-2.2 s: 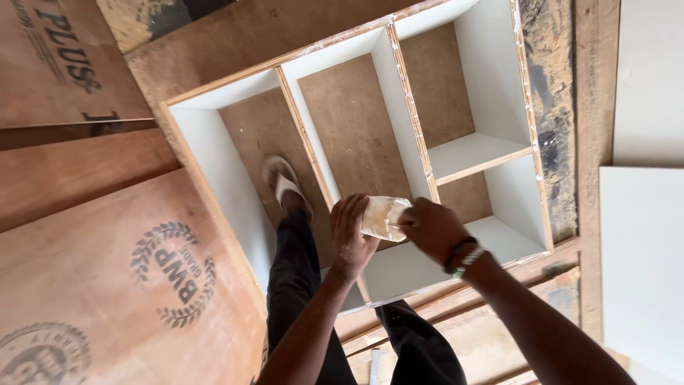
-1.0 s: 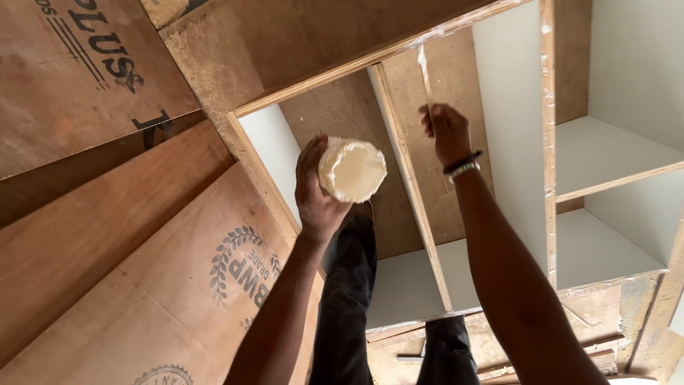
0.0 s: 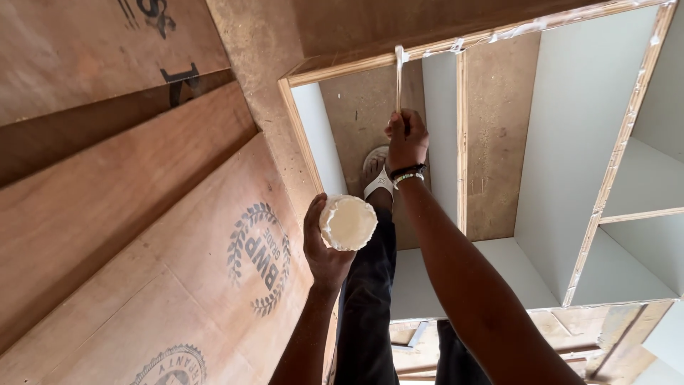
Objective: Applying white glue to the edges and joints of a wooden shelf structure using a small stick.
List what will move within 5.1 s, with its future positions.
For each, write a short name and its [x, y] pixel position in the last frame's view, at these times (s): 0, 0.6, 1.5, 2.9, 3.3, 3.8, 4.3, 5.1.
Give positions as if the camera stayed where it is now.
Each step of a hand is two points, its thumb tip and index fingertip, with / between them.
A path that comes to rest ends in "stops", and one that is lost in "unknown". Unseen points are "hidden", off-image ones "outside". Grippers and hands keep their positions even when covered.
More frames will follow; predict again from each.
plastic cup of white glue: [348, 222] [339, 236] [380, 237] outside [514, 340] [345, 285] [353, 289] [353, 290]
thin wooden glue stick: [399, 86] [327, 106] [454, 243] outside [577, 330] [336, 112] [351, 154] [367, 218]
left hand: [363, 230]/[322, 203] [351, 238]/[310, 218] [381, 244]/[348, 225] outside [518, 355]/[494, 331] [363, 291]/[327, 272] [372, 293]/[335, 276] [372, 292]/[336, 278]
right hand: [396, 114]/[393, 117] [344, 124]/[345, 124] [486, 247]/[484, 238] outside [589, 360]/[571, 339] [361, 136]/[355, 131] [371, 167]/[365, 162] [392, 222]/[383, 218]

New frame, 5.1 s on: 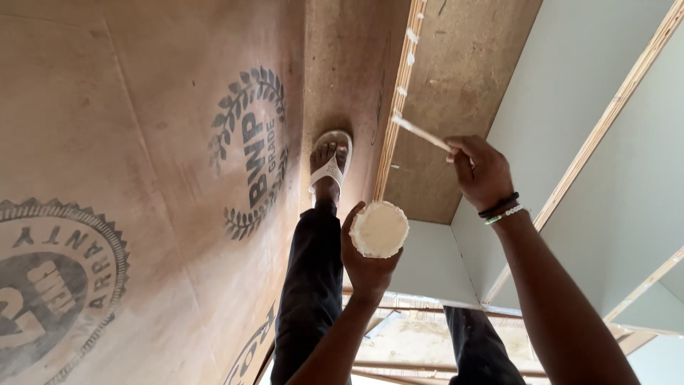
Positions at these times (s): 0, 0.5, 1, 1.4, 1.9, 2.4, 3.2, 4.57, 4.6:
plastic cup of white glue: [378, 230] [329, 224] [318, 219] [320, 207] [323, 179] [326, 173] [346, 179] [459, 247] [459, 246]
thin wooden glue stick: [427, 136] [413, 209] [414, 198] outside outside outside outside [483, 262] [486, 265]
left hand: [402, 240]/[359, 208] [362, 225]/[313, 207] [354, 220]/[307, 204] [360, 209]/[316, 192] [363, 187]/[315, 165] [365, 181]/[321, 162] [385, 187]/[344, 167] [450, 251]/[450, 219] [450, 250]/[449, 217]
right hand: [464, 149]/[451, 142] [433, 213]/[431, 208] [438, 204]/[434, 199] [514, 18]/[509, 12] outside outside outside [500, 269]/[497, 264] [504, 273]/[501, 268]

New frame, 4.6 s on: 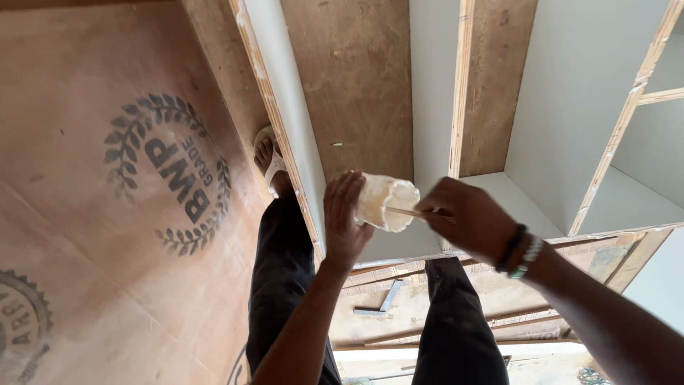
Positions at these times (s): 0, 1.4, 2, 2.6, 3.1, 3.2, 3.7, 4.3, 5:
plastic cup of white glue: [385, 202] [367, 190] [367, 190] [364, 191] [365, 194] [366, 193] [370, 196] [390, 207] [390, 204]
thin wooden glue stick: [409, 213] [491, 10] [499, 75] [475, 68] [481, 176] [485, 153] [473, 187] [404, 206] [431, 233]
left hand: [383, 208]/[362, 178] [378, 202]/[342, 169] [379, 201]/[345, 168] [377, 202]/[341, 171] [379, 204]/[344, 173] [379, 205]/[345, 173] [378, 208]/[347, 175] [392, 213]/[374, 183] [395, 216]/[372, 180]
right hand: [425, 215]/[425, 211] [518, 41]/[511, 45] [527, 82]/[516, 88] [510, 79]/[502, 67] [497, 180]/[496, 178] [502, 166]/[500, 159] [501, 200]/[495, 187] [423, 217]/[418, 212] [464, 236]/[452, 227]

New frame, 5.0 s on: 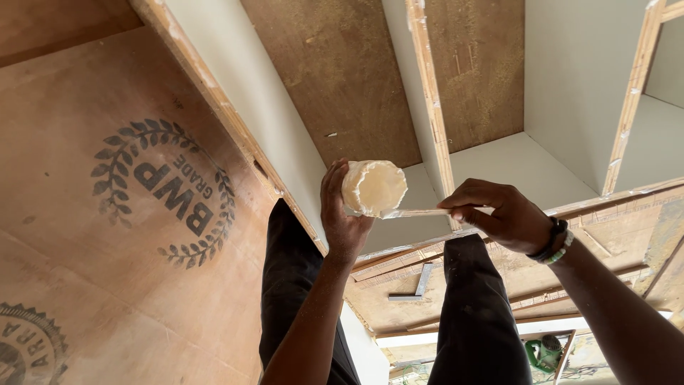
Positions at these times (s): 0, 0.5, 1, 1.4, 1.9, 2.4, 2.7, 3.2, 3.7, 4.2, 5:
thin wooden glue stick: [422, 213] [467, 118] [469, 161] [473, 194] [462, 143] [463, 123] [475, 198] [472, 215] [464, 239] [459, 242] [453, 118]
right hand: [458, 212]/[445, 203] [487, 125]/[486, 120] [500, 164]/[492, 159] [505, 194]/[495, 193] [491, 136]/[491, 137] [489, 119]/[486, 122] [498, 198]/[494, 194] [495, 216]/[500, 213] [473, 249]/[473, 242] [464, 251]/[464, 247] [490, 116]/[485, 117]

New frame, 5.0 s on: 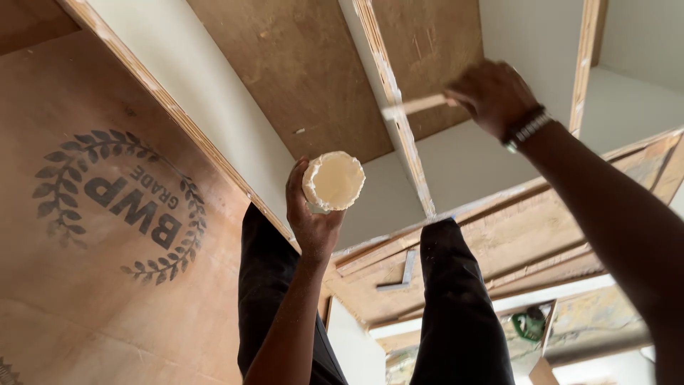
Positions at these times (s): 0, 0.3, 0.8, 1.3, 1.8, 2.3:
plastic cup of white glue: [333, 182] [323, 178] [325, 175] [333, 176] [334, 174] [306, 160]
thin wooden glue stick: [420, 105] [437, 58] [421, 152] [440, 177] [413, 82] hidden
left hand: [350, 193]/[306, 165] [341, 187]/[292, 161] [342, 186]/[295, 160] [350, 187]/[304, 160] [347, 185]/[301, 157] [325, 170]/[271, 144]
right hand: [456, 99]/[452, 101] [449, 69]/[440, 74] [442, 147]/[438, 148] [461, 173]/[457, 169] [444, 90]/[438, 88] unknown

